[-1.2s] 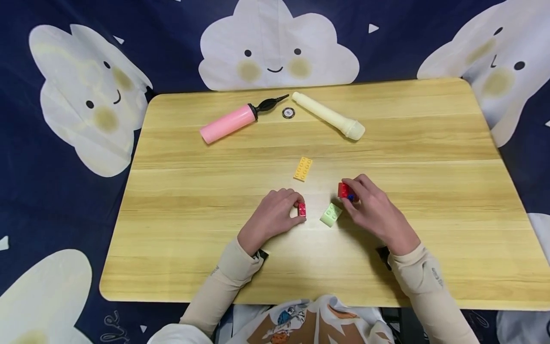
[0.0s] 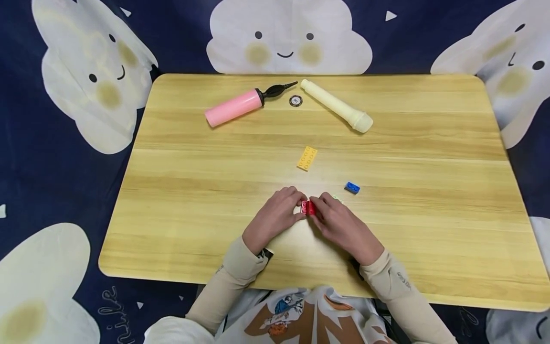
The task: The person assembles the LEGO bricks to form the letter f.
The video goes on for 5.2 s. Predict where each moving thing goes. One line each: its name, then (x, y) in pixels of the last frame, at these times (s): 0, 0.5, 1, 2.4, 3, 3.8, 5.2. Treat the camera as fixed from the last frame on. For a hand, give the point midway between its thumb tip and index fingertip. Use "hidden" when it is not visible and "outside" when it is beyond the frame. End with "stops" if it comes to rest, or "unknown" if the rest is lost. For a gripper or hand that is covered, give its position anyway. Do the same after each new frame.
red LEGO brick: (310, 207) (306, 207) (304, 209) (304, 208) (306, 210) (297, 207) (294, 205)
left hand: (304, 209) (304, 209) (304, 213) (303, 213) (303, 212) (292, 214) (295, 211)
right hand: (310, 210) (304, 207) (303, 209) (307, 213) (305, 212) (298, 212) (312, 150)

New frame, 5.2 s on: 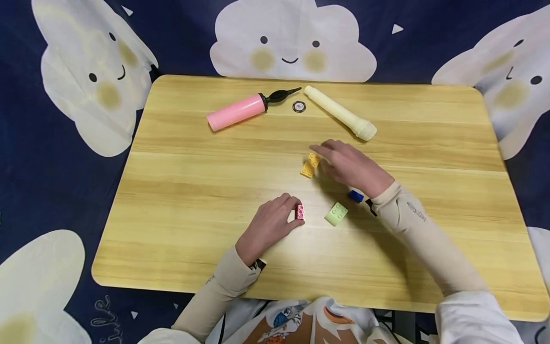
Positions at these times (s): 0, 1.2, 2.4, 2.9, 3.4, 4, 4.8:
flat yellow LEGO plate: (311, 164) (313, 168) (317, 185) (318, 197) (314, 205) (309, 207) (307, 207)
right hand: (318, 156) (315, 168) (323, 189) (323, 202) (318, 208) (312, 212) (310, 213)

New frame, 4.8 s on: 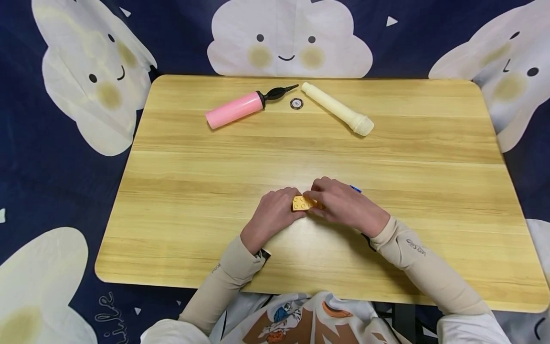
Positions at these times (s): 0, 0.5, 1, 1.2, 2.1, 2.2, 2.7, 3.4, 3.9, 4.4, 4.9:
blue LEGO brick: (355, 189) (355, 189) (355, 189) (355, 189) (355, 189) (355, 189) (355, 189) (353, 189) (350, 187) (338, 188) (320, 195)
right hand: (307, 208) (307, 207) (307, 208) (308, 208) (306, 206) (306, 204) (337, 182) (354, 190) (349, 191) (338, 191) (320, 199)

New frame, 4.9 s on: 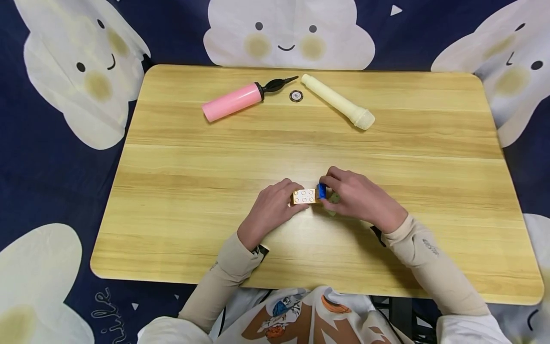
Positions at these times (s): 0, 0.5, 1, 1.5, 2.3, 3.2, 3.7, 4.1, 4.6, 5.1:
blue LEGO brick: (321, 191) (312, 194) (306, 195) stops
right hand: (322, 195) (311, 199) (306, 200) (303, 200) (304, 200) (304, 200) (305, 198) (333, 187) (347, 204) (337, 203)

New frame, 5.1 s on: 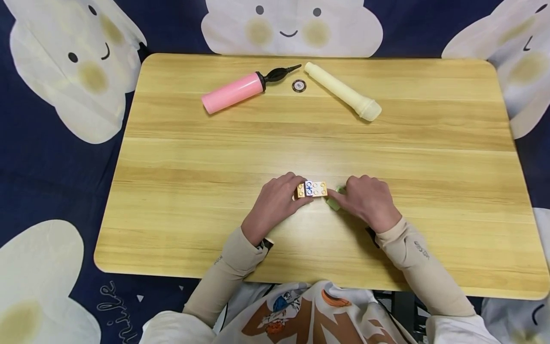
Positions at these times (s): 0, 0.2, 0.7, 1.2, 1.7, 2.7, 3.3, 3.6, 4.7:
flat yellow LEGO plate: (314, 189) (314, 189) (314, 189) (314, 189) (315, 190) (302, 190) stops
light green curved LEGO brick: (336, 199) (336, 199) (339, 187) (336, 182) (338, 176) (319, 184) (317, 187) stops
right hand: (341, 199) (342, 199) (341, 192) (335, 185) (336, 177) (319, 186) (315, 189) stops

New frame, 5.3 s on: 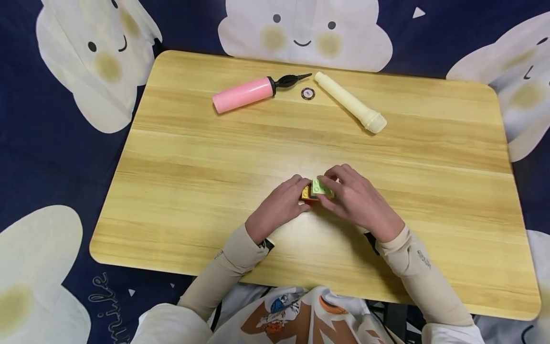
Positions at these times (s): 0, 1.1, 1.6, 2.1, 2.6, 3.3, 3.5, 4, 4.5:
red LEGO brick: hidden (322, 194) (322, 178) (324, 161) (323, 143) (317, 139) stops
red LEGO brick: (310, 202) (324, 186) (323, 170) (325, 153) (323, 136) (317, 133) stops
flat yellow LEGO plate: (308, 194) (326, 176) (328, 161) (328, 145) (326, 130) (320, 127) stops
blue LEGO brick: (313, 193) (327, 171) (326, 155) (327, 138) (324, 123) (317, 121) stops
light green curved LEGO brick: (321, 186) (335, 162) (332, 146) (330, 130) (328, 117) (322, 116) stops
left hand: (311, 196) (323, 177) (324, 161) (325, 145) (326, 131) (322, 127) stops
right hand: (319, 189) (333, 163) (333, 155) (332, 139) (327, 122) (323, 119) stops

